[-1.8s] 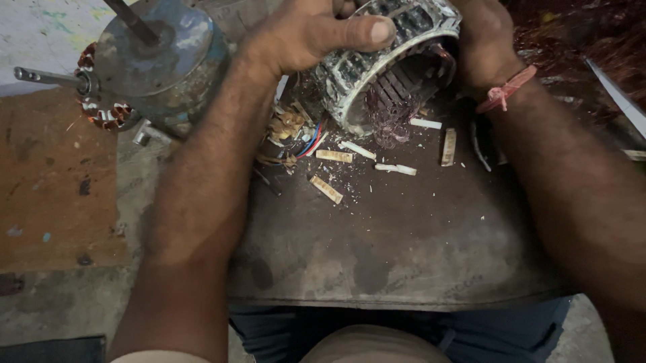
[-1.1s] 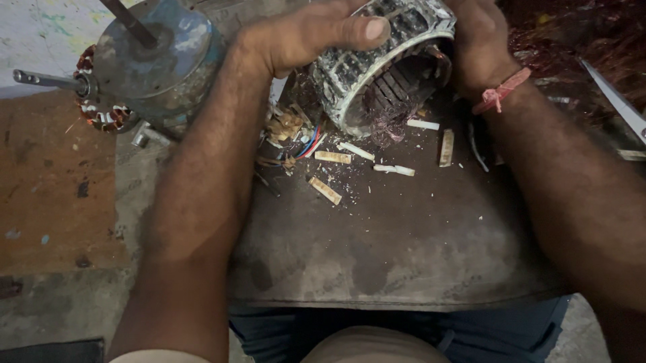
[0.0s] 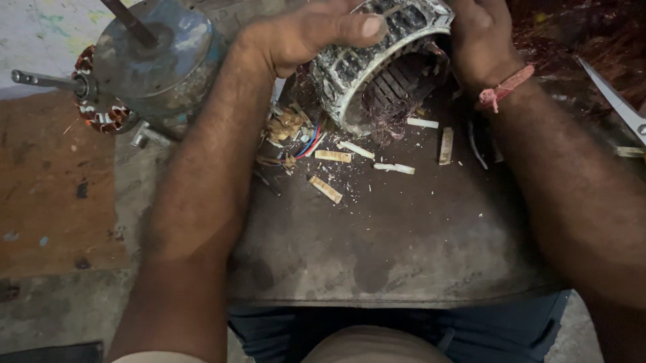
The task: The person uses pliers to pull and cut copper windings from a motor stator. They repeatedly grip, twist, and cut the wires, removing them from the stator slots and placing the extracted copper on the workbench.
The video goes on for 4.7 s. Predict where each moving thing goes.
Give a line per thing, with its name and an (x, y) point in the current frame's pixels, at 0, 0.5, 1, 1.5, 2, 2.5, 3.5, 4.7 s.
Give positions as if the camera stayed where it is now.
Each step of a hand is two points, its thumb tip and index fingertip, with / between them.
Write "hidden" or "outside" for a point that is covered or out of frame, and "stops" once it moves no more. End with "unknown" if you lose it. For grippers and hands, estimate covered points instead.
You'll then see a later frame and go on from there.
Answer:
blue-handled pliers: (474, 139) (474, 139) (474, 139) (476, 96) (497, 163) (425, 139) (399, 136) hidden
left hand: (372, 34)/(394, 9) (366, 42)/(397, 13) (377, 29)/(398, 4) (384, 29)/(393, 31) (380, 36)/(388, 34) (382, 52)/(375, 58) (388, 61)/(387, 48) unknown

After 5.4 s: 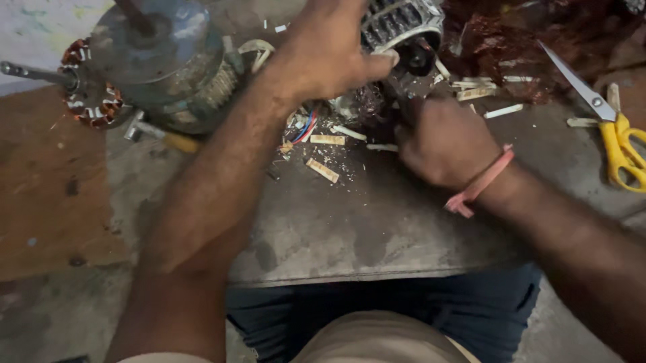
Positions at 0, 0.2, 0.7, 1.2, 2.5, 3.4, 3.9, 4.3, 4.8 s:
blue-handled pliers: (406, 107) (424, 102) (400, 102) (408, 91) (422, 132) (369, 147) (425, 123) (416, 110) (394, 102)
left hand: (391, 61)/outside (386, 57)/outside (382, 59)/(375, 13) (384, 63)/(371, 11) (398, 64)/outside (394, 56)/outside unknown
right hand: (405, 135)/(420, 120) (427, 117)/(431, 114) (415, 96)/(397, 111) (407, 127)/(417, 109) (458, 155)/(418, 168) (365, 187)/(352, 186) (456, 145)/(435, 160) (446, 121)/(424, 136) (407, 89)/(394, 92)

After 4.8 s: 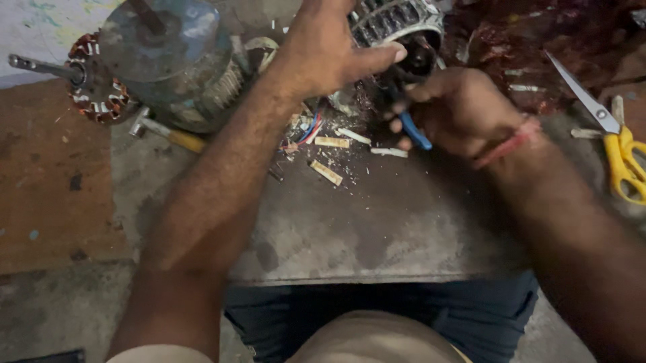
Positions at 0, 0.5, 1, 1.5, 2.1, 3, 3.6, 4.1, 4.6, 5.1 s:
silver motor stator with copper windings: (392, 50) (383, 51) (384, 52) (384, 54) (384, 51) (397, 31) (383, 46) (380, 47) (374, 47) (388, 41)
blue-handled pliers: (402, 103) (408, 93) (404, 107) (403, 102) (402, 136) (482, 100) stops
right hand: (415, 90)/(401, 93) (422, 141)/(428, 113) (433, 116)/(403, 131) (414, 146)/(424, 119) (424, 171)/(412, 181) outside outside (431, 2)/(412, 3) outside/(415, 12) outside/(415, 11)

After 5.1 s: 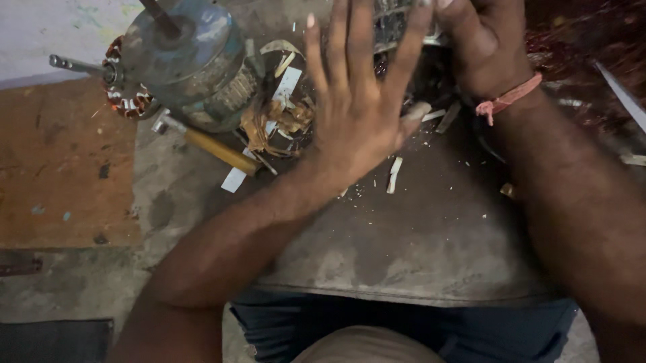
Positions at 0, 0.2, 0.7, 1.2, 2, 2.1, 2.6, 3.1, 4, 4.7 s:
silver motor stator with copper windings: (404, 50) (395, 53) (395, 52) (401, 52) (395, 55) (392, 58) (388, 59) (389, 57) (392, 57) (394, 52)
left hand: (437, 107)/(424, 17) (429, 123)/(421, 21) (389, 86)/(419, 31) (401, 77)/(410, 16) (379, 104)/(365, 59) (385, 132)/(365, 86) (395, 147)/(349, 96) (459, 172)/(426, 93) (404, 137)/(383, 97) (449, 156)/(408, 85)
right hand: outside/(438, 16) outside/(439, 12) outside/(447, 28) outside/(453, 29) outside/(445, 21) outside/(442, 17) outside/(442, 18) outside/(449, 10) (469, 5)/(460, 0) outside

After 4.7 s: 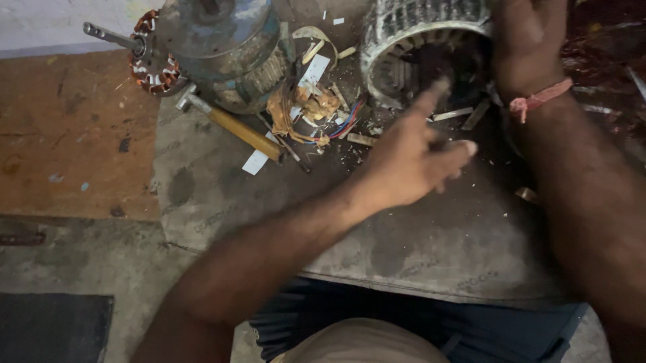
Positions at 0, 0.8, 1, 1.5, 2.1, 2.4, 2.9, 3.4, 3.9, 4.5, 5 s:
silver motor stator with copper windings: (426, 48) (427, 50) (425, 53) (421, 53) (434, 54) (434, 49) (431, 46) (434, 50) stops
left hand: (475, 152)/(437, 82) (436, 102)/(441, 96) (443, 119)/(440, 102) (467, 171)/(433, 107) (465, 184)/(446, 117) (458, 128)/(444, 68) (387, 0)/(395, 1) (384, 23)/(383, 16) (359, 30)/(362, 45) (345, 19)/(346, 34) (354, 18)/(349, 27)
right hand: outside outside/(498, 15) outside/(495, 0) outside (519, 1)/outside (511, 5)/outside (463, 23)/outside (437, 78)/outside (467, 68)/(477, 20) (464, 71)/(468, 21) (461, 71)/(469, 9)

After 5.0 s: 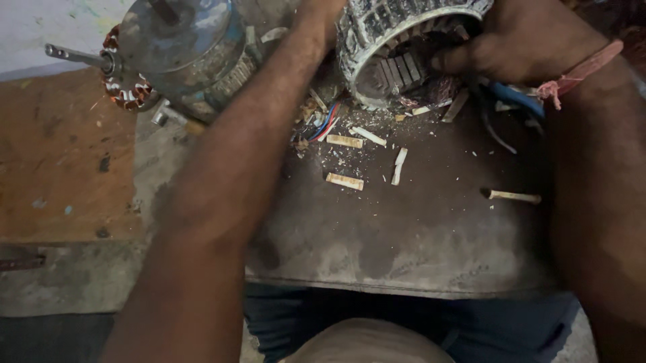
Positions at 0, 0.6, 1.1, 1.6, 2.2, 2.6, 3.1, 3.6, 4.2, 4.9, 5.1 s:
blue-handled pliers: (490, 95) (490, 95) (490, 95) (490, 95) (490, 95) (489, 93) (526, 88) (485, 114) (439, 90) (440, 96) (449, 96)
left hand: (329, 15)/(325, 25) (341, 20)/(332, 26) (349, 19)/(337, 22) outside/(343, 1) (376, 25)/(401, 15) (366, 3)/(376, 22) outside outside (382, 7)/outside unknown
right hand: (435, 65)/outside (431, 71)/(434, 5) (434, 71)/(430, 6) (432, 62)/outside (462, 70)/outside (491, 127)/(518, 106) (529, 116)/(557, 107) (512, 151)/(516, 121) (484, 132)/(510, 101) (497, 124)/(493, 75) (490, 130)/(492, 94)

